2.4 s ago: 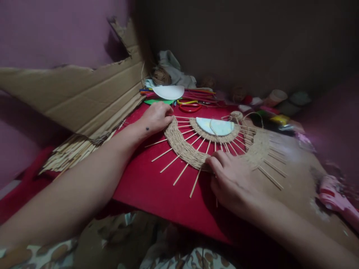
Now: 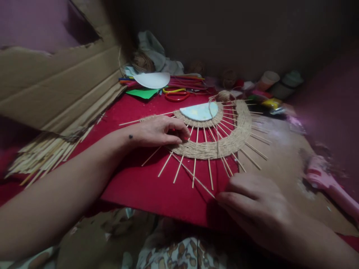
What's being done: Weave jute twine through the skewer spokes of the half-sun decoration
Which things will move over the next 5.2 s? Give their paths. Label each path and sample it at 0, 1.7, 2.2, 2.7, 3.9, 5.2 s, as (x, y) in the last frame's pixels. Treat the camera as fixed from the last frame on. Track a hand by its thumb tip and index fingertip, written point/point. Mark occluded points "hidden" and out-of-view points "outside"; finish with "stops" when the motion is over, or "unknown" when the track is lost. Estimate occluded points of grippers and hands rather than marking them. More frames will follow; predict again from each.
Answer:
half-sun decoration of skewers and woven jute: (203, 134) (194, 131) (195, 132) (192, 128) (196, 132) (199, 134)
jute twine strand: (215, 197) (199, 157) (203, 159) (189, 159) (147, 159) (97, 204)
right hand: (228, 200)/(219, 205) (219, 149)/(212, 150) (220, 150)/(215, 149) (207, 158)/(201, 162) (179, 165)/(171, 135) (180, 163)/(161, 142)

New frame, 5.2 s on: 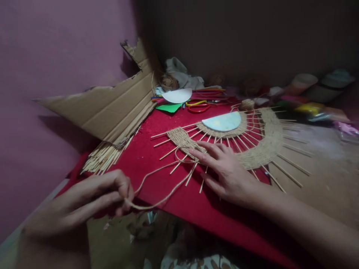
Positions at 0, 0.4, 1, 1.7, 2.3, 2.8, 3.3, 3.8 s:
jute twine strand: (140, 200) (147, 190) (179, 165) (149, 156) (183, 163) (180, 162) (169, 161) (167, 168)
right hand: (206, 171)/(189, 150) (203, 160)/(197, 159) (210, 151)/(209, 156) (215, 153)/(212, 154) (221, 148)/(218, 151) (216, 161)/(212, 159) (189, 156)/(186, 159) (186, 152)/(186, 157)

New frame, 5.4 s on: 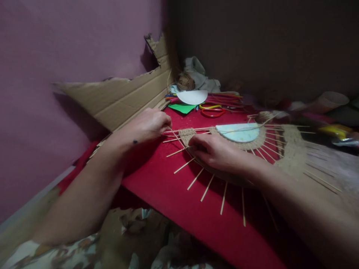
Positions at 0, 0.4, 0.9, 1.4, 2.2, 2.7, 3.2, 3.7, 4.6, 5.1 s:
half-sun decoration of skewers and woven jute: (238, 151) (237, 153) (237, 153) (238, 154) (240, 152) (230, 156) (237, 152) stops
jute twine strand: (173, 132) (171, 134) (164, 141) (170, 134) (163, 130) (166, 119) (172, 124) (173, 124) (161, 129) (166, 119)
left hand: (169, 130)/(168, 133) (168, 133)/(167, 136) (161, 140)/(157, 143) (170, 131)/(165, 134) (153, 129)/(155, 128) (155, 124)/(160, 126) (165, 122)/(167, 123) (162, 130)/(162, 132) (151, 122)/(153, 125) (151, 94)/(155, 95)
right hand: (196, 150)/(192, 152) (183, 139)/(179, 140) (182, 137)/(180, 139) (182, 139)/(181, 141) (186, 136)/(184, 138) (217, 104)/(219, 105) (175, 135)/(175, 134) (176, 131)/(172, 133) (177, 130)/(178, 135) (177, 129)/(178, 134)

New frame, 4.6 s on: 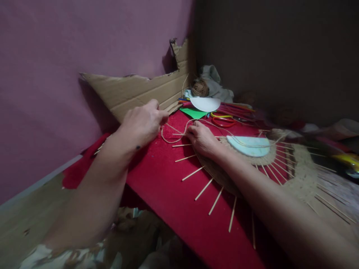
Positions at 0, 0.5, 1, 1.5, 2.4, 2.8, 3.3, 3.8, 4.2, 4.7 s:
half-sun decoration of skewers and woven jute: (250, 167) (250, 167) (252, 168) (253, 170) (256, 170) (255, 176) (255, 177) (257, 178) (255, 178) (250, 178)
jute twine strand: (171, 131) (178, 121) (219, 127) (197, 128) (209, 135) (201, 159) (201, 161) (206, 164) (203, 167) (192, 169)
left hand: (163, 122)/(165, 126) (169, 95)/(171, 97) (221, 90)/(227, 81) (183, 133)/(180, 135) (196, 147)/(192, 147) (194, 147)/(193, 147) (193, 147)/(193, 147) (195, 155)/(198, 154) (195, 158)/(196, 160) (193, 158)/(192, 159)
right hand: (187, 134)/(187, 139) (186, 133)/(187, 139) (187, 131)/(191, 140) (209, 111)/(201, 122) (212, 146)/(208, 154) (204, 167)/(201, 174) (209, 166)/(207, 175) (213, 164)/(214, 176) (206, 173)/(209, 180) (189, 185)/(181, 188)

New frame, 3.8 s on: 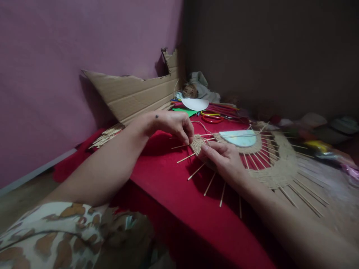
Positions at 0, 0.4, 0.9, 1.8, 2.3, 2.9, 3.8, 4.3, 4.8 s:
half-sun decoration of skewers and woven jute: (240, 158) (239, 159) (234, 159) (233, 161) (233, 160) (233, 160) (236, 158) (239, 153) (240, 155)
jute twine strand: (196, 151) (194, 154) (184, 157) (179, 155) (180, 157) (177, 154) (208, 152) (223, 159) (221, 167)
left hand: (187, 144)/(189, 144) (187, 148)/(188, 150) (185, 148)/(184, 149) (185, 147)/(185, 149) (183, 146)/(186, 150) (182, 145)/(185, 149) (185, 147)/(186, 148) (193, 148)/(194, 148) (204, 164)/(208, 164)
right hand: (202, 147)/(203, 160) (196, 155)/(199, 164) (181, 168)/(175, 172) (184, 164)/(178, 168) (182, 157)/(183, 161) (187, 156)/(177, 160) (215, 155)/(209, 158) (225, 167)/(221, 166) (224, 173)/(220, 171)

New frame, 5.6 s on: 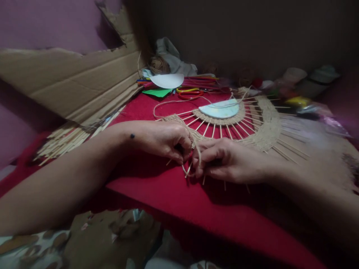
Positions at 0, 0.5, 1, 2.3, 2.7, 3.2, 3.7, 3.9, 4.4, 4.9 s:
half-sun decoration of skewers and woven jute: (220, 131) (219, 133) (222, 133) (221, 131) (221, 128) (225, 130) (235, 132) stops
jute twine strand: (197, 157) (193, 156) (193, 156) (197, 158) (206, 148) (232, 155) (231, 158) (231, 163) (230, 170) (222, 169)
left hand: (184, 161)/(189, 172) (186, 167)/(185, 180) (185, 169)/(185, 177) (182, 168)/(186, 173) (186, 165)/(184, 163) (194, 152)/(193, 151) (222, 159)/(216, 162) (225, 161)/(220, 162) (224, 171)/(226, 177) (222, 177)/(225, 184)
right hand: (202, 171)/(199, 184) (193, 166)/(182, 164) (193, 166)/(184, 161) (197, 169)/(196, 169) (212, 142)/(221, 151) (239, 156)/(250, 166) (243, 163)/(245, 169) (244, 169)/(244, 174) (238, 170)/(227, 178) (227, 174)/(216, 167)

